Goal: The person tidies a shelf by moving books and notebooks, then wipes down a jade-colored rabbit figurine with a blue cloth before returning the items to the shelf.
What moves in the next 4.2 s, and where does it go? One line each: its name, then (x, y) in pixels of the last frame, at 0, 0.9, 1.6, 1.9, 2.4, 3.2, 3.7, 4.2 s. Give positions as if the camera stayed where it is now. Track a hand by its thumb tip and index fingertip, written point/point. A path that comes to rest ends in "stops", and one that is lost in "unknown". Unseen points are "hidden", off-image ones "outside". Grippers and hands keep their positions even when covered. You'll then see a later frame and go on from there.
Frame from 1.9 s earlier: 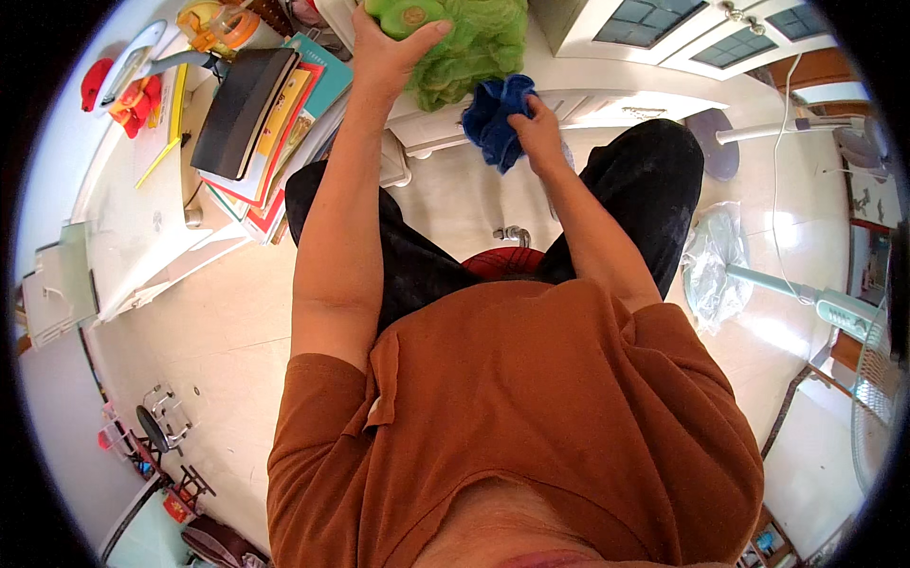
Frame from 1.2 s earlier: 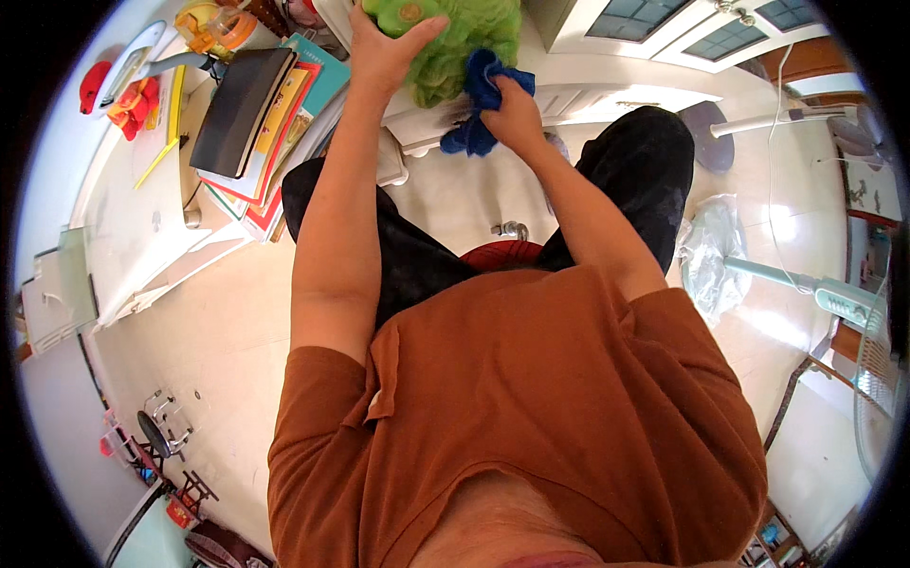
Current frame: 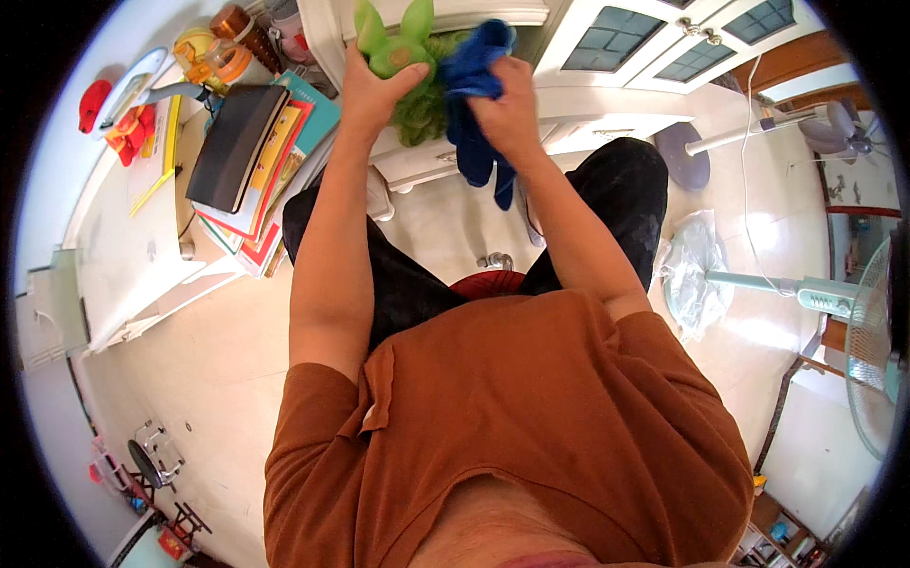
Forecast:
jade-green rabbit figurine: (422, 78) (452, 79) (451, 100) (448, 114) (453, 111) (447, 131) (442, 121) (455, 108)
blue cloth: (473, 97) (508, 123) (513, 134) (514, 138) (571, 138) (429, 86) (458, 85) (543, 63)
left hand: (428, 68)/(379, 38) (425, 105)/(391, 40) (394, 164)/(377, 121) (396, 157)/(423, 144) (434, 149)/(447, 143) (443, 150)/(448, 140) (441, 151)/(449, 139) (431, 150)/(450, 144)
right hand: (474, 88)/(481, 63) (530, 96)/(524, 76) (534, 104)/(532, 77) (532, 106)/(529, 82) (599, 110)/(605, 89) (448, 86)/(435, 62) (490, 111)/(478, 83) (551, 49)/(555, 39)

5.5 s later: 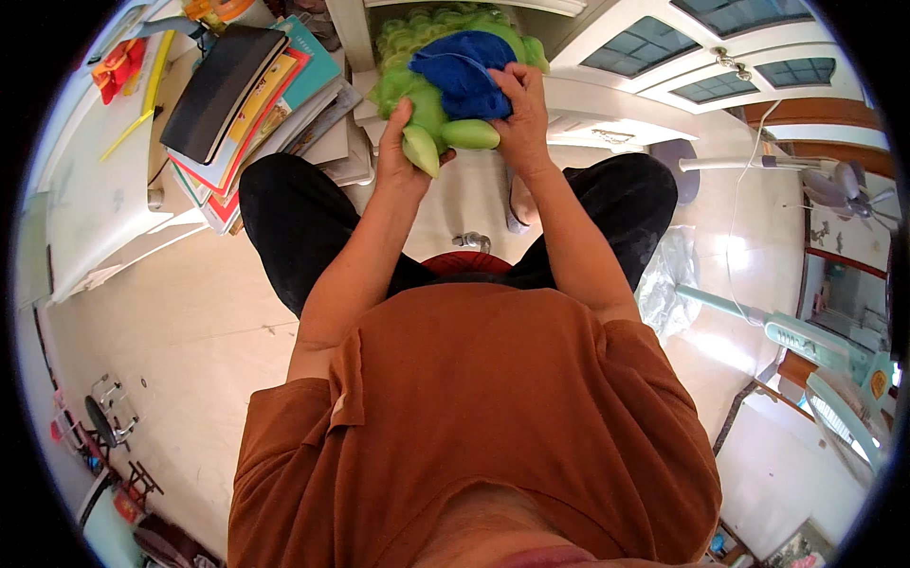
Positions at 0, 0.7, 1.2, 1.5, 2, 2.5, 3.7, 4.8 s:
jade-green rabbit figurine: (434, 85) (417, 87) (441, 71) (457, 58) (465, 48) (465, 48) (464, 51) (443, 47)
blue cloth: (462, 74) (466, 86) (527, 100) (561, 147) (455, 163) (454, 146) (483, 129) (483, 114)
left hand: (407, 100)/(427, 98) (416, 104)/(433, 98) (413, 93)/(436, 94) (409, 75)/(443, 87) (396, 62)/(431, 75) (404, 67)/(438, 68) (362, 102)/(403, 80) (429, 112)/(366, 51)
right hand: (484, 105)/(495, 69) (500, 127)/(497, 86) (549, 96)/(557, 77) (595, 136)/(593, 115) (451, 157)/(451, 99) (453, 161)/(461, 119) (465, 116)/(443, 78) (489, 72)/(483, 55)

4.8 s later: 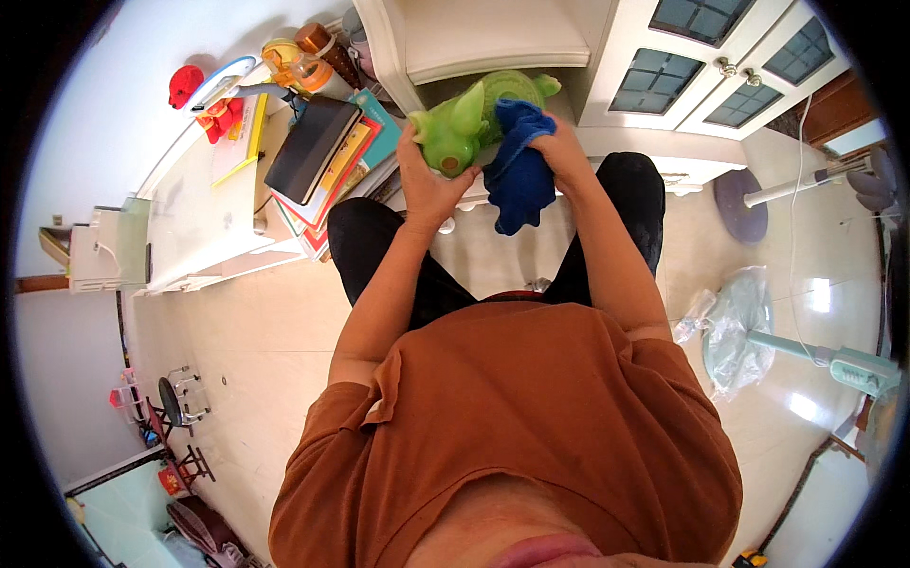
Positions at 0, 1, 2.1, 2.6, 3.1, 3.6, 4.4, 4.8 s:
jade-green rabbit figurine: (476, 114) (477, 126) (479, 127) (465, 134) (473, 130) (473, 126) (480, 123) (470, 135)
blue cloth: (519, 168) (542, 131) (543, 148) (513, 144) (511, 131) (518, 123) (554, 136) (499, 117)
left hand: (474, 168)/(417, 122) (458, 138)/(412, 111) stops
right hand: (517, 131)/(514, 116) (534, 142)/(549, 113) (536, 120)/(550, 88) (494, 119)/(477, 88) (532, 143)/(517, 115) (518, 115)/(526, 84) (560, 101)/(580, 79) (492, 107)/(479, 84)

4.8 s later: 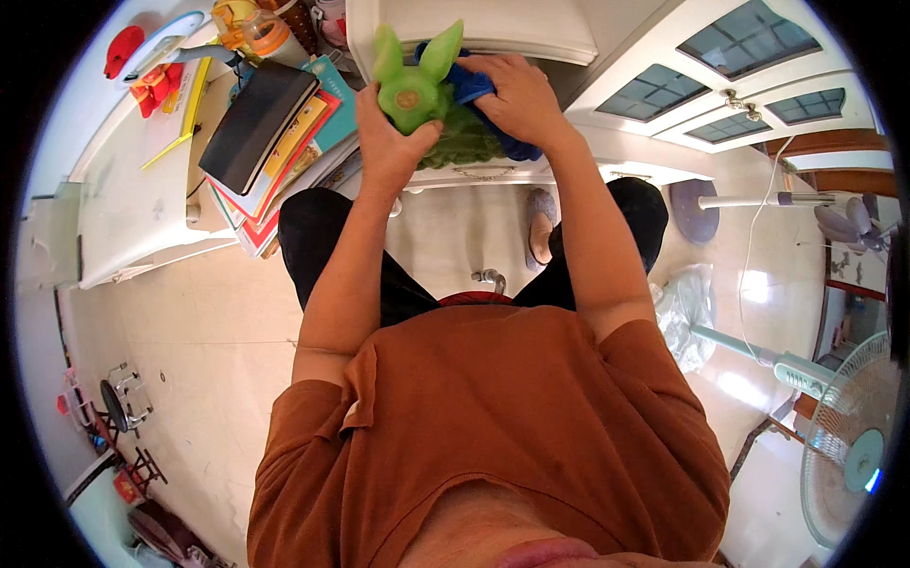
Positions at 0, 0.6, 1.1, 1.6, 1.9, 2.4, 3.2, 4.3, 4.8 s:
blue cloth: (483, 105) (497, 119) (558, 92) (494, 72) (486, 72) (501, 96) (477, 78) (517, 83) (492, 80)
right hand: (479, 93)/(467, 64) (481, 74)/(478, 56) (595, 45)/(594, 34) (483, 111)/(495, 64) (473, 102)/(487, 63) (498, 118)/(507, 85) (472, 114)/(488, 59) (519, 96)/(528, 71) (492, 100)/(512, 59)

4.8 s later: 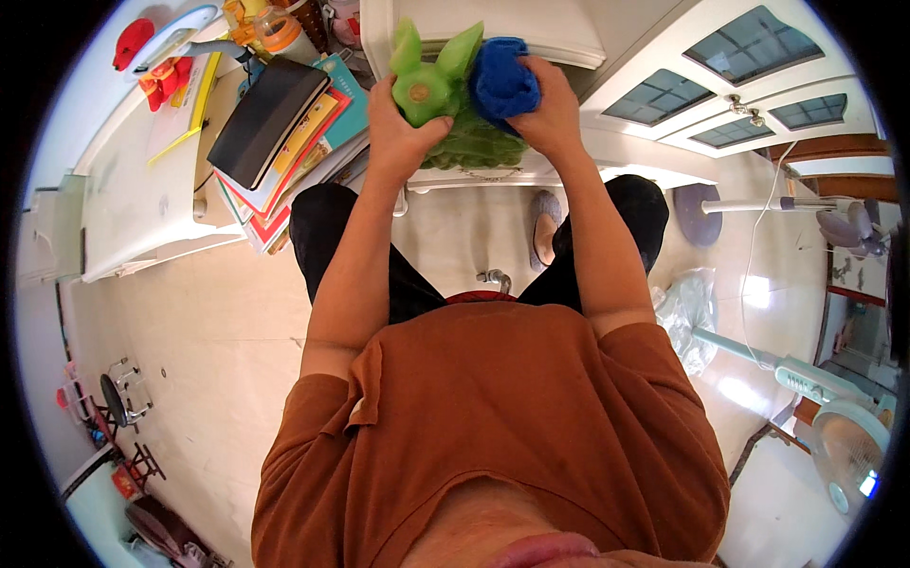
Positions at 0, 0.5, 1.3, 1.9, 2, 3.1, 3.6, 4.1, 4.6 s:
jade-green rabbit figurine: (458, 114) (468, 116) (469, 113) (455, 122) (452, 123) (465, 118) (480, 117) (472, 118) (466, 120)
blue cloth: (502, 82) (546, 82) (561, 150) (496, 92) (494, 91) (513, 70) (570, 82) (544, 101) (540, 137)
left hand: (446, 121)/(399, 79) (446, 123)/(399, 79) (438, 120)/(402, 73) (436, 115)/(419, 64) (436, 115)/(418, 64) (441, 110)/(426, 61) (447, 110)/(431, 58) (443, 102)/(410, 62) (442, 112)/(433, 104)
right hand: (502, 102)/(522, 62) (530, 90)/(559, 61) (575, 149)/(569, 120) (494, 113)/(504, 73) (496, 110)/(507, 74) (498, 84)/(518, 60) (564, 88)/(576, 73) (538, 115)/(546, 90) (534, 132)/(536, 116)

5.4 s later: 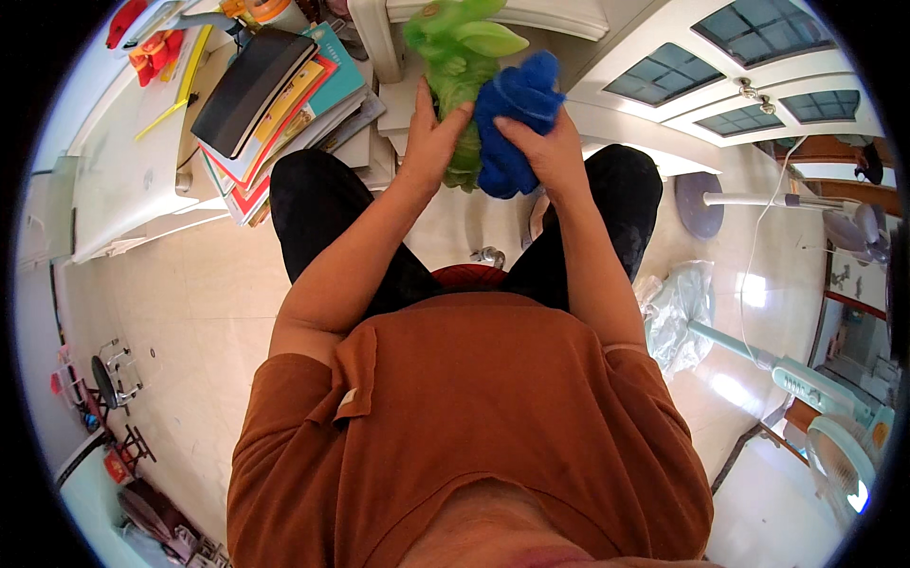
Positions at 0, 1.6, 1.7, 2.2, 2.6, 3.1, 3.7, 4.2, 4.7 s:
jade-green rabbit figurine: (459, 78) (463, 91) (470, 92) (469, 92) (470, 89) (467, 84) (474, 86) (475, 88) (468, 91)
blue cloth: (515, 119) (524, 124) (530, 146) (522, 95) (526, 102) (524, 92) (539, 97) (524, 121) (508, 123)
left hand: (465, 101)/(440, 74) (455, 98)/(443, 75) (456, 96)/(442, 72) (459, 99)/(443, 73) (463, 102)/(439, 75) (466, 101)/(436, 74) (470, 100)/(434, 74) (460, 96)/(435, 74) (447, 89)/(445, 75)
right hand: (503, 118)/(518, 96) (510, 116)/(514, 99) (515, 146)/(520, 126) (504, 92)/(510, 76) (501, 101)/(510, 80) (505, 90)/(512, 74) (519, 94)/(525, 80) (497, 141)/(522, 103) (490, 143)/(515, 103)

